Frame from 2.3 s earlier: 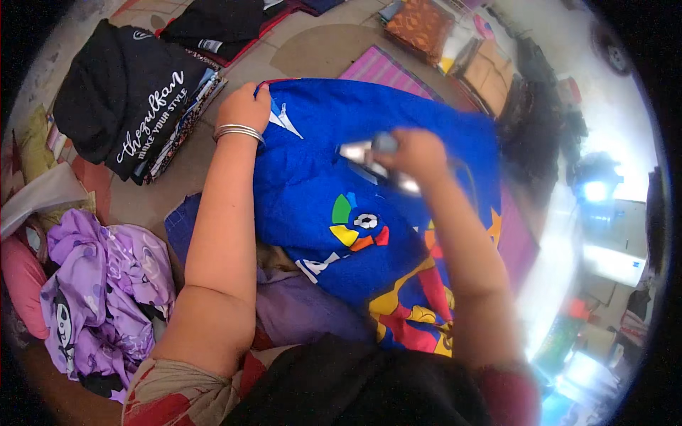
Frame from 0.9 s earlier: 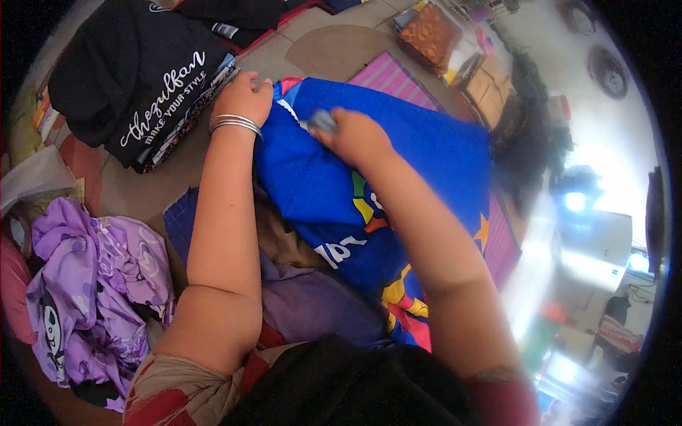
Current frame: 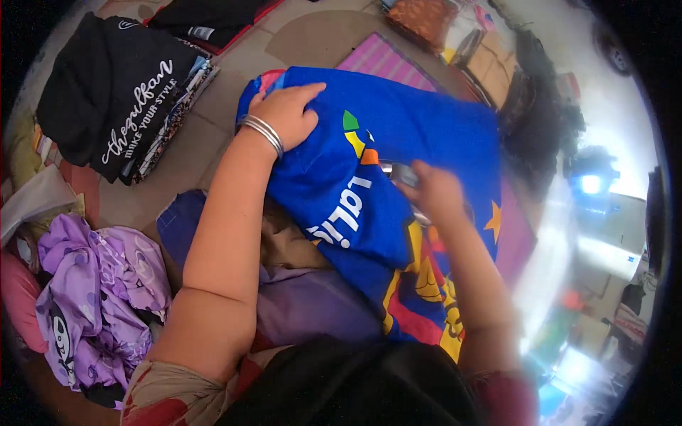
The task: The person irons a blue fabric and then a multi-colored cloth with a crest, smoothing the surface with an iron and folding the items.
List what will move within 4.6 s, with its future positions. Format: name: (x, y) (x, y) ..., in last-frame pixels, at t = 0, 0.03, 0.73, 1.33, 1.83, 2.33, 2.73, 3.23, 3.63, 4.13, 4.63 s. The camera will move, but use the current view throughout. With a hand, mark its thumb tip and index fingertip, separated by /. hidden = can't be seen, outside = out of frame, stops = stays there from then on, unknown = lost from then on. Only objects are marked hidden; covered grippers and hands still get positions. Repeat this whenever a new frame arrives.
electric clothes iron: (405, 183) (404, 180) (423, 190) (488, 163) (485, 153) (453, 239) (499, 204) (495, 216) (517, 228) (539, 424) (492, 381)
left hand: (301, 102)/(302, 81) (304, 113)/(306, 96) (339, 115)/(330, 92) unknown
right hand: (389, 174)/(407, 164) (390, 175)/(409, 166) (417, 175)/(439, 172) (493, 134)/(505, 144) (495, 127)/(503, 137) (453, 236)/(466, 238) (512, 185)/(518, 195) (507, 201)/(513, 209) (530, 224)/(529, 226) outside (497, 390)/(496, 385)

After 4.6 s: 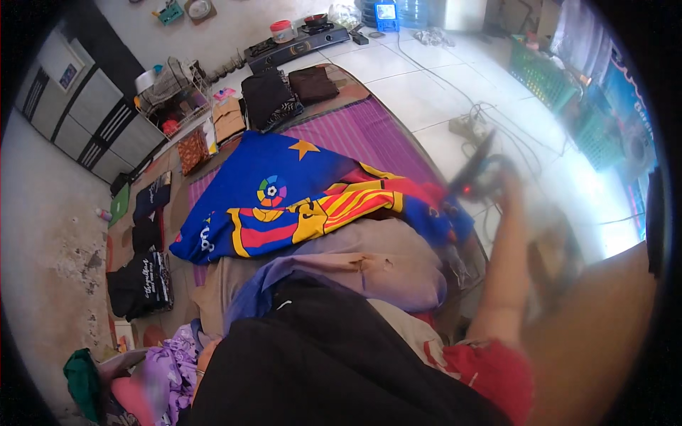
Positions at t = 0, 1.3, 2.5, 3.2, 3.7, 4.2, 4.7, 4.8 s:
blue Barcelona crest cloth: (288, 202) (282, 199) (293, 200) (279, 208) (265, 229) (264, 242) (270, 233) (266, 228)
left hand: (224, 351)/(216, 338) (227, 381)/(223, 374) (238, 211)/(233, 208) (226, 236)/(225, 227) (193, 330)/(186, 321) (221, 339)/(212, 322) (252, 314)/(244, 306) (250, 318)/(244, 307)
right hand: (503, 165)/(499, 166) (350, 187)/(353, 178) (425, 226)/(435, 232) (349, 179)/(353, 161) (338, 213)/(338, 205) (368, 214)/(360, 208) (292, 228)/(278, 224) (286, 242)/(277, 238)

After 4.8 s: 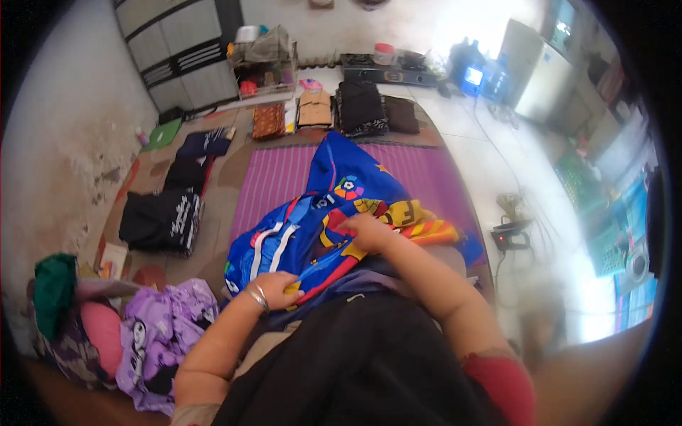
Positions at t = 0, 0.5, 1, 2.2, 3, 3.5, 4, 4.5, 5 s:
blue Barcelona crest cloth: (330, 222) (334, 222) (334, 218) (323, 209) (310, 223) (298, 181) (277, 58) (335, 222) (325, 225)
left hand: (300, 296)/(292, 284) (302, 306)/(290, 294) (316, 293)/(314, 278) (440, 259)/(428, 225) (251, 290)/(246, 278) (191, 175)/(187, 165) (31, 141)/(22, 133) (204, 333)/(200, 327) (218, 331)/(225, 337)
right hand: (356, 240)/(346, 233) (389, 259)/(385, 248) (442, 187)/(442, 186) (389, 201)/(392, 179) (455, 163)/(454, 154) (435, 114)/(432, 111) (567, 50)/(569, 44) (479, 271)/(484, 264) (487, 263)/(482, 258)

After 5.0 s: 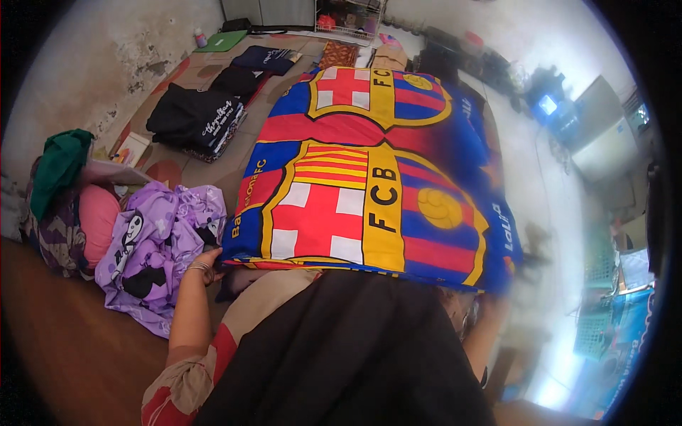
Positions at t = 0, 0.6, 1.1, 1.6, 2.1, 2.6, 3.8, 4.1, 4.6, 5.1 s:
blue Barcelona crest cloth: (373, 176) (366, 181) (378, 173) (382, 146) (415, 42) (399, 113) (406, 137) (404, 123) stops
left hand: (221, 244)/(225, 252) (176, 210)/(182, 207) (202, 262)/(203, 258) (251, 86)/(255, 99) outside (259, 108)/(256, 114) (255, 156)/(246, 150) (345, 150)/(343, 164) (325, 179)/(323, 179) (309, 185)/(301, 187)
right hand: (502, 283)/(498, 276) (502, 285)/(502, 275) (484, 287)/(473, 282) (532, 201)/(522, 201) (612, 138)/(607, 130) (504, 210)/(501, 207) (501, 239)/(501, 246) (489, 223)/(493, 228) (494, 284)/(496, 280) (463, 331)/(464, 328)

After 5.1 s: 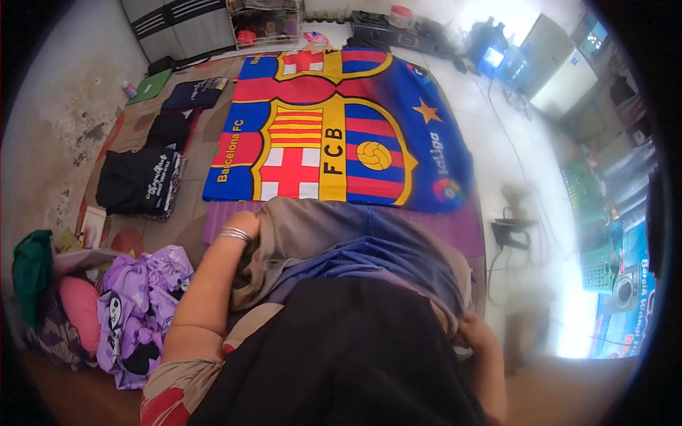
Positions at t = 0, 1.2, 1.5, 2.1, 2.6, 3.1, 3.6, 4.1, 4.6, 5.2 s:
blue Barcelona crest cloth: (336, 130) (331, 141) (330, 142) (331, 144) (327, 149) (328, 150) (337, 155) (333, 162) (340, 159) (339, 143)
left hand: (259, 219)/(253, 222) (198, 194)/(199, 195) (197, 199)/(198, 201) (227, 182)/(224, 180) (184, 198)/(179, 195) (183, 225)/(177, 222) (246, 179)/(237, 164) (239, 172)/(229, 158) (227, 205)/(223, 187) (229, 252)/(234, 253)
right hand: (456, 322)/(457, 318) (456, 198)/(452, 199) (461, 205)/(455, 206) (463, 208)/(457, 210) (476, 216)/(471, 217) (466, 214)/(463, 218) (418, 176)/(420, 167) (437, 164)/(442, 158) (459, 216)/(464, 206) (461, 283)/(476, 280)

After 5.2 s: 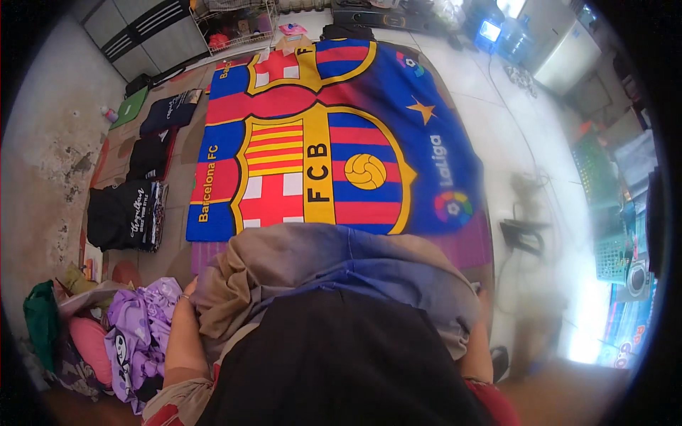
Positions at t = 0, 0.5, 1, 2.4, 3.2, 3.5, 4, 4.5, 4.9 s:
electric clothes iron: (522, 235) (522, 235) (522, 235) (522, 235) (522, 235) (522, 235) (526, 231) (375, 210) (445, 196)
clear spray bottle: hidden (493, 275) (397, 224) (445, 172) (451, 253) (451, 269) hidden hidden hidden
left hand: (219, 285)/(225, 283) (183, 294)/(182, 290) (253, 283)/(237, 252) (252, 282)/(239, 254) (210, 242)/(224, 236) (240, 196)/(247, 197) (231, 211)/(227, 206) unknown
right hand: (467, 293)/(482, 287) (489, 236)/(488, 224) (360, 200)/(352, 195) (449, 124)/(448, 120) (452, 256)/(465, 249) (472, 274)/(482, 270) (537, 233)/(538, 234) (362, 208)/(377, 203) (448, 183)/(463, 190)

